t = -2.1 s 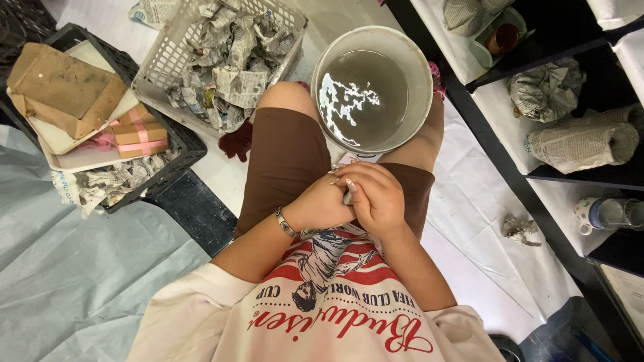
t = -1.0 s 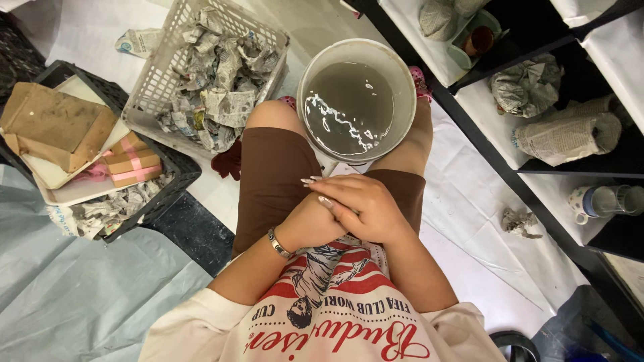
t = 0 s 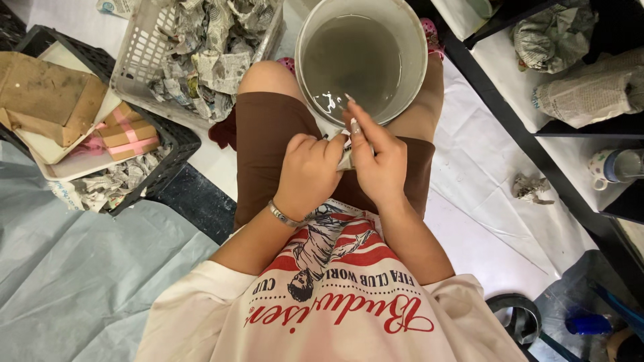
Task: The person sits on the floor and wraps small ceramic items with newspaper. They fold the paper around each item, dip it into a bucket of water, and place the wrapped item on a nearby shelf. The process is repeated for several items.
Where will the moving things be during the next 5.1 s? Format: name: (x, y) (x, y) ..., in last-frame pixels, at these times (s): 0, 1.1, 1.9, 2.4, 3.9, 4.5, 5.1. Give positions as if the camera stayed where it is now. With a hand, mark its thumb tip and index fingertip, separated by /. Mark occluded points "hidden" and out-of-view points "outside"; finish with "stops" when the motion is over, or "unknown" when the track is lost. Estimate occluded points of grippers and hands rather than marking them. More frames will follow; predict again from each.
newspaper-wrapped item with blue stripe: (345, 153) (349, 166) (351, 175) (339, 200) hidden (363, 206) (358, 202)
left hand: (336, 158)/(342, 136) (354, 198)/(360, 168) (350, 188)/(359, 181) (333, 211)/(347, 206) (307, 136)/(303, 117) (345, 202)/(389, 180) (347, 208)/(375, 205)
right hand: (356, 129)/(353, 103) (351, 162)/(347, 149) (371, 168)/(358, 136) (371, 202)/(353, 171) unknown

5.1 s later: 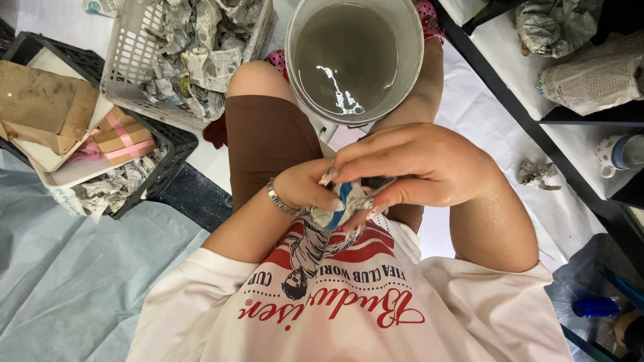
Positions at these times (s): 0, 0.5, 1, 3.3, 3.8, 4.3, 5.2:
newspaper-wrapped item with blue stripe: (342, 202) (342, 157) (342, 139) hidden hidden hidden hidden
left hand: (334, 208)/(363, 202) (341, 176)/(350, 136) (347, 160)/(336, 122) (292, 122)/(284, 102) (291, 122)/(283, 102) (292, 121)/(268, 84) (265, 114)/(258, 91)
right hand: (378, 211)/(345, 176) (383, 179)/(367, 102) (334, 144)/(335, 98) unknown

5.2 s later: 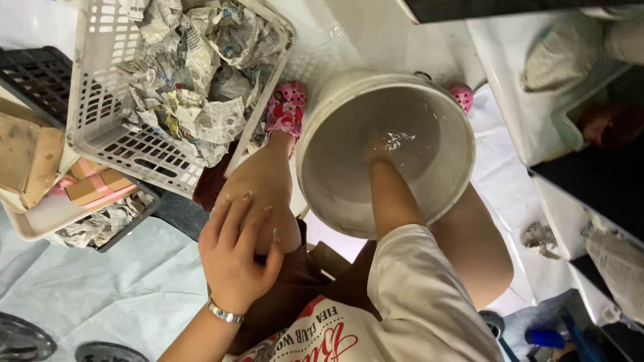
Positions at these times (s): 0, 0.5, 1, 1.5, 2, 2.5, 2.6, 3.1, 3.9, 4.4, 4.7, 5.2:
small clear glass vase: hidden hidden hidden hidden hidden (378, 142) (376, 146) (380, 161) (373, 160) (373, 157) (375, 146) (369, 147)
wet gray newspaper piece: hidden hidden hidden hidden (363, 143) (383, 136) (383, 141) (386, 162) (382, 163) (382, 161) stops
left hand: (272, 235)/(263, 207) (276, 232)/(268, 204) (278, 229)/(269, 202) (277, 231)/(269, 203) (280, 211)/(269, 186) (318, 199)/(311, 184) (340, 191)/(337, 177) (377, 176)/(388, 159) (379, 166)/(366, 155) (375, 155)/(366, 154) (371, 140)/(362, 141) (357, 126)/(354, 135)
right hand: (358, 144)/(368, 131) (353, 146)/(363, 133) (349, 152)/(360, 140) (350, 153)/(362, 142) (354, 146)/(366, 138) (390, 130)/(389, 122) (388, 137)/(388, 127) (383, 161)/(388, 144) (380, 164)/(386, 143) (379, 163)/(387, 145) (379, 158)/(387, 141) (380, 162)/(390, 149)

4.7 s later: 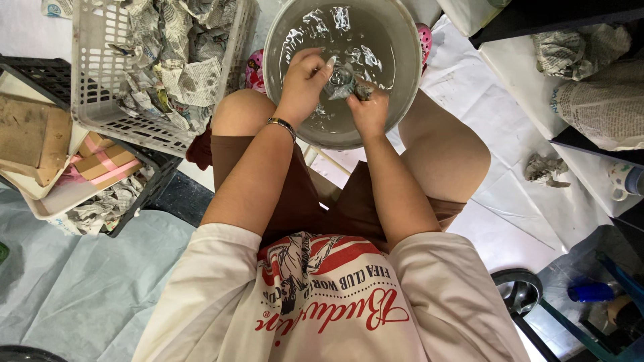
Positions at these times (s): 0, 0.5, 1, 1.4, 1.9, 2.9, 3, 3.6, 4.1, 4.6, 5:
small clear glass vase: (339, 78) (332, 75) (327, 66) (334, 69) (341, 70) (347, 70) (349, 68) (340, 68) (333, 74) stops
wet gray newspaper piece: (348, 86) (349, 84) (357, 84) (365, 84) (365, 80) (358, 67) (361, 66) (367, 72) (356, 76) stops
left hand: (332, 65)/(326, 73) (316, 55)/(317, 67) (312, 49)/(312, 66) (325, 58)/(322, 72) (333, 63)/(329, 77) (338, 73)/(333, 81) (335, 72)/(331, 80) (338, 70)/(324, 68) (319, 62)/(307, 57) (315, 62)/(305, 62) (318, 66)/(308, 61)
right hand: (347, 94)/(351, 76) (347, 92)/(350, 73) (339, 95)/(350, 63) (353, 78)/(349, 76) (362, 74)/(356, 71) (366, 72)/(353, 64) (360, 73)/(352, 63) (361, 82)/(360, 72) (350, 82)/(357, 69) (359, 83)/(362, 76) (363, 77)/(357, 81)

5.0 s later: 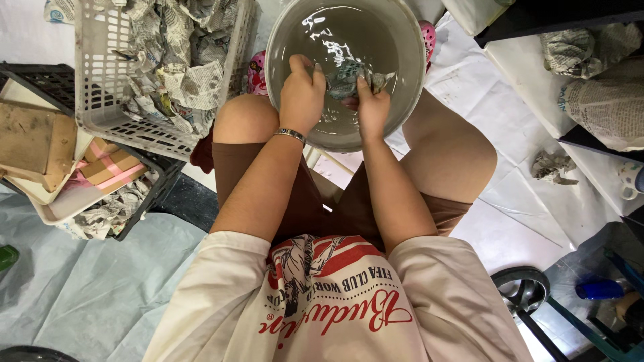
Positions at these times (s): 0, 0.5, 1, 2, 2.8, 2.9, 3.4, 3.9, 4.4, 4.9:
small clear glass vase: (334, 79) (342, 79) (333, 61) (330, 58) (334, 58) (332, 57) (332, 59) (329, 56) (331, 65) (332, 67)
wet gray newspaper piece: (355, 79) (357, 81) (369, 76) (328, 132) (366, 104) (376, 95) (385, 81) (379, 68) (379, 67) (391, 66)
left hand: (316, 67)/(306, 62) (332, 79)/(325, 62) (312, 64)/(304, 48) (310, 61)/(302, 47) (311, 61)/(304, 48) (311, 61)/(303, 48) (312, 62)/(304, 48) (316, 63)/(311, 53) stops
right hand: (362, 77)/(356, 81) (371, 77)/(361, 77) (373, 78)/(372, 68) (318, 137)/(326, 134) (373, 70)/(365, 99) (390, 59)/(379, 89) (402, 43)/(391, 70) (393, 40)/(378, 26) (402, 50)/(390, 45) (407, 42)/(387, 42)

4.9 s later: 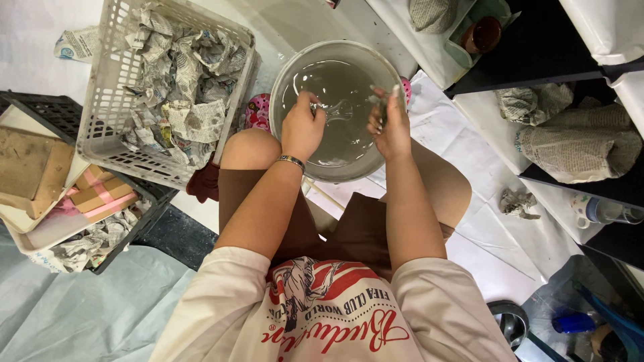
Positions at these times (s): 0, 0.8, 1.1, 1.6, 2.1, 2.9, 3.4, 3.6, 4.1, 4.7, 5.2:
small clear glass vase: (331, 111) (334, 112) (333, 111) (329, 111) (324, 109) (327, 121) (329, 123) (336, 128) (346, 126) (402, 146) (353, 141)
wet gray newspaper piece: (380, 112) (387, 118) (394, 118) (404, 108) (401, 115) (351, 74) outside outside outside outside hidden
left hand: (319, 109)/(315, 102) (320, 110)/(316, 103) (321, 111)/(316, 103) (318, 111)/(312, 103) (316, 111)/(309, 105) (320, 120)/(312, 113) (322, 120)/(313, 112) (325, 119)/(316, 112) (318, 114)/(308, 106) (329, 112)/(316, 99) (362, 151)/(345, 122)
right hand: (393, 94)/(376, 93) (395, 95)/(391, 112) (408, 96)/(401, 115) (390, 112)/(397, 106) (393, 118)/(397, 108) (319, 83)/(330, 67) (304, 61)/(309, 25) (344, 83)/(342, 62) (372, 137)/(383, 123) (399, 152)/(408, 127) (345, 162)/(345, 133)

